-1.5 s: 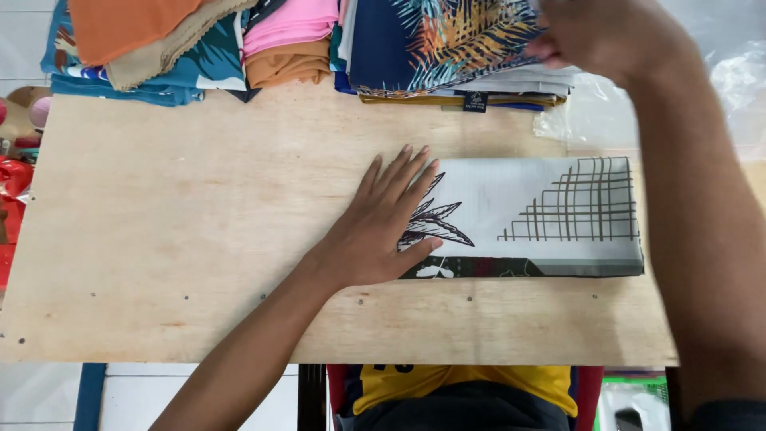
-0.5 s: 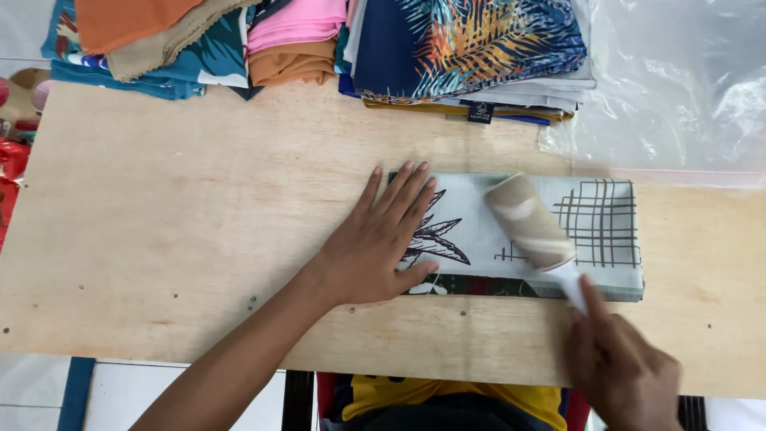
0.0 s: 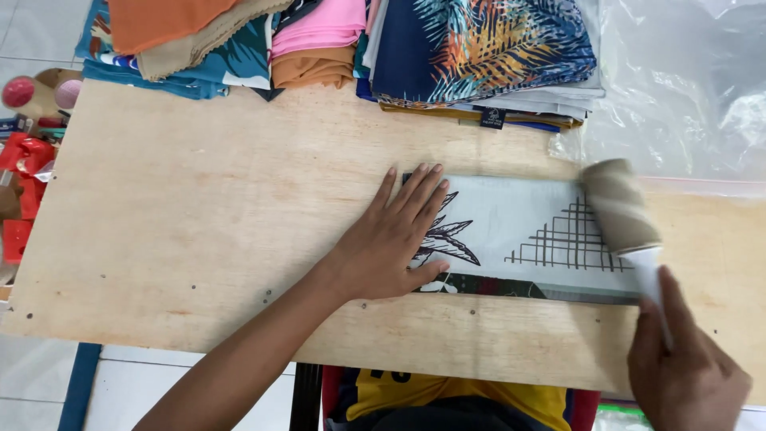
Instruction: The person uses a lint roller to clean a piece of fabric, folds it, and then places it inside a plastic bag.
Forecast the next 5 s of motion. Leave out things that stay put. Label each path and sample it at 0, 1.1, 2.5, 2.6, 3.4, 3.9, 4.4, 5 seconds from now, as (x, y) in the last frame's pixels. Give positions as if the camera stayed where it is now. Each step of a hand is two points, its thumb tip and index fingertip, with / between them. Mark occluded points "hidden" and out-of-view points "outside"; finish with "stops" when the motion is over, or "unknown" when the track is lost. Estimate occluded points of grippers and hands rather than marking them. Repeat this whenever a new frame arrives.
lint roller with white handle: (632, 236) (507, 235) (419, 240) (356, 223) (386, 224) (338, 210) (338, 210) (391, 218)
left hand: (449, 263)/(448, 184) (525, 322)/(525, 328) (414, 293)/(388, 290) (382, 283)/(356, 296) (391, 278)/(369, 277) (363, 270)/(339, 276) (359, 272)/(337, 279) (401, 279)/(373, 278)
right hand: (643, 303)/(660, 273) (574, 366)/(561, 314) (571, 202)/(586, 218) stops

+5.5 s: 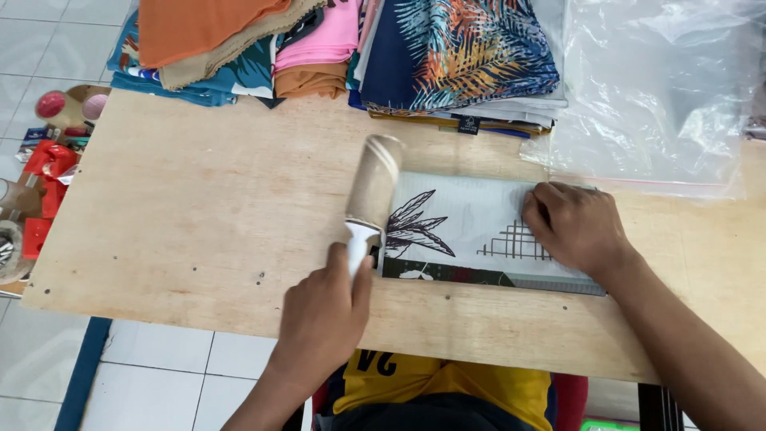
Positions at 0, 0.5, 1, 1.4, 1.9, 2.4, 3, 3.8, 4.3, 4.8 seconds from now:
lint roller with white handle: (366, 212) (492, 244) (500, 259) (523, 239) (541, 250) (541, 248) (632, 226) (559, 115) (512, 44) (512, 44)
left hand: (372, 265)/(355, 271) (482, 305)/(490, 293) (509, 333)/(516, 299) (424, 231)/(417, 169) (424, 240)/(416, 177) (424, 239)/(416, 178) (425, 239)/(419, 176) (413, 210)/(412, 166) (417, 205)/(428, 210) (426, 216)/(437, 214)
right hand: (535, 199)/(550, 215) (481, 329)/(475, 307) (543, 323)/(523, 305) (545, 312)/(557, 273) (573, 315)/(581, 285) (578, 309)/(584, 281) (642, 289)/(660, 267) unknown

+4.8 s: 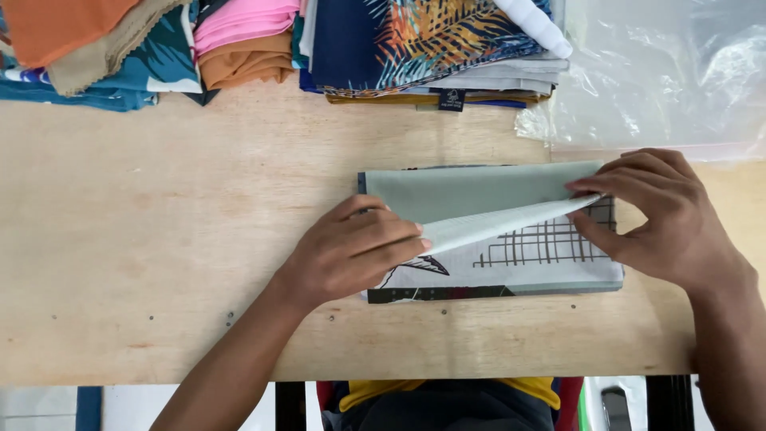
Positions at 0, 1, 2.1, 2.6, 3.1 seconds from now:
folded grey leaf and grid patterned fabric: (491, 232) (490, 242) (488, 241) (623, 211) (664, 189)
left hand: (411, 242)/(425, 242) (409, 222)/(410, 202) (559, 205)/(553, 175) (718, 155)/(716, 138) outside
right hand: (572, 214)/(573, 192) (593, 224)/(617, 183) (602, 215)/(607, 206) unknown

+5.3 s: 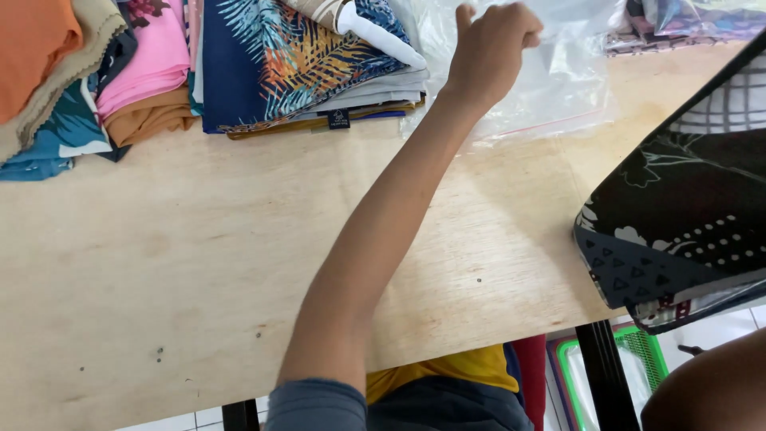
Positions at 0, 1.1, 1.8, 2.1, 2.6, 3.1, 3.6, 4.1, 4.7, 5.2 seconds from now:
folded grey leaf and grid patterned fabric: hidden hidden hidden hidden (402, 306) (422, 316) (387, 304) (386, 257) (376, 217) (363, 256)
clear zip plastic bag: (515, 62) (313, 185) (226, 180) (236, 178) (250, 184) (254, 192) (271, 179) (288, 199) (328, 220) (340, 285)
left hand: (508, 49)/(514, 35) (430, 227)/(414, 211) (231, 253)/(213, 304) (244, 267)/(296, 213) (336, 271)/(321, 208) (311, 285)/(386, 228) (363, 287)/(382, 238) (355, 296)/(304, 262) (384, 351)/(387, 312) (432, 373)/(452, 331)

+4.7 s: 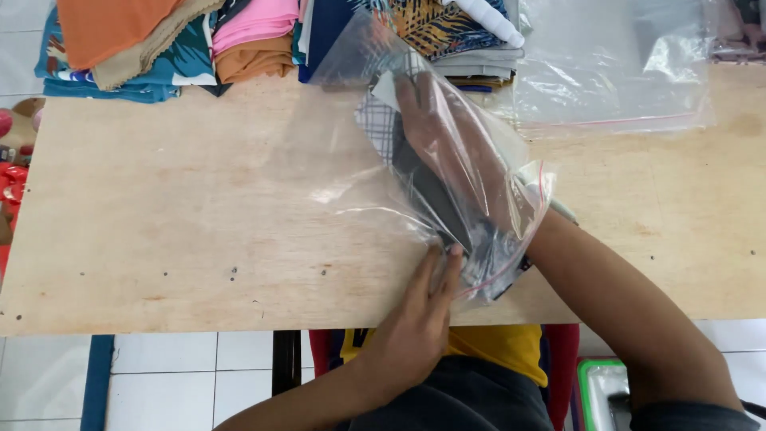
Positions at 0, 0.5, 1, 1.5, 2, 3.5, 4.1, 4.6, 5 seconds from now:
folded grey leaf and grid patterned fabric: (445, 186) (435, 215) (441, 221) (457, 220) (450, 217) (415, 233) (403, 239) (388, 249) (397, 216)
clear zip plastic bag: (419, 168) (426, 227) (429, 230) (448, 235) (430, 237) (422, 249) (412, 249) (396, 252) (411, 226)
left hand: (445, 304)/(454, 268) (489, 334)/(518, 295) (507, 350)/(524, 306) (404, 262)/(414, 194) (360, 143)/(372, 115) (343, 138)/(340, 74) (429, 301)/(427, 216) (407, 306)/(404, 233) (392, 289)/(383, 210)
right hand: (420, 131)/(397, 126) (370, 168)/(355, 160) (365, 169)/(347, 166) (371, 203)/(363, 169) (381, 211)/(369, 188) (364, 280)/(350, 270) (392, 256)/(377, 224) (380, 249)/(362, 201) (380, 221)/(383, 141)

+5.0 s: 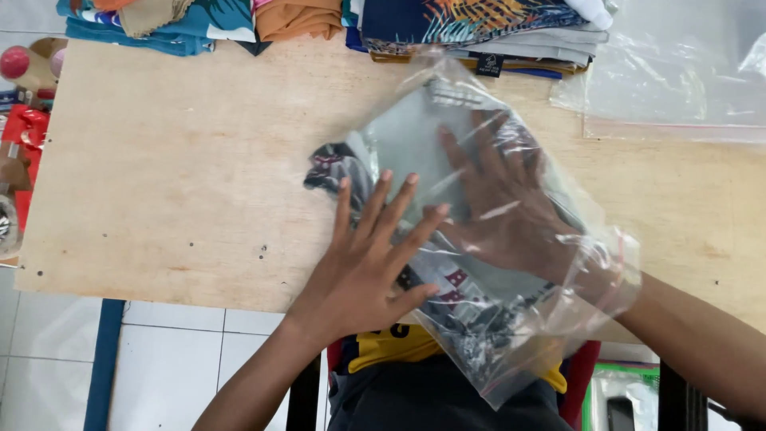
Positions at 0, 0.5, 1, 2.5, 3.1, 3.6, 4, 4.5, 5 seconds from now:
folded grey leaf and grid patterned fabric: (455, 215) (510, 206) (497, 198) (503, 204) (499, 199) (497, 208) (496, 210) (492, 207) (486, 204)
clear zip plastic bag: (469, 227) (524, 221) (521, 215) (524, 226) (515, 226) (513, 230) (513, 233) (510, 234) (506, 230)
left hand: (443, 295)/(445, 209) (584, 402)/(622, 304) (593, 397)/(628, 303) (585, 405)/(624, 304) (469, 212)/(487, 146) (452, 179)/(458, 127) (447, 173)/(458, 121) (446, 182)/(453, 124) (446, 187)/(450, 126)
right hand: (430, 216)/(444, 127) (446, 227)/(432, 174) (482, 156)/(442, 134) (478, 219)/(507, 148) (486, 334)/(484, 262) (495, 313)/(513, 257) (535, 317)/(511, 263) (515, 300)/(548, 213) (563, 376)/(532, 302)

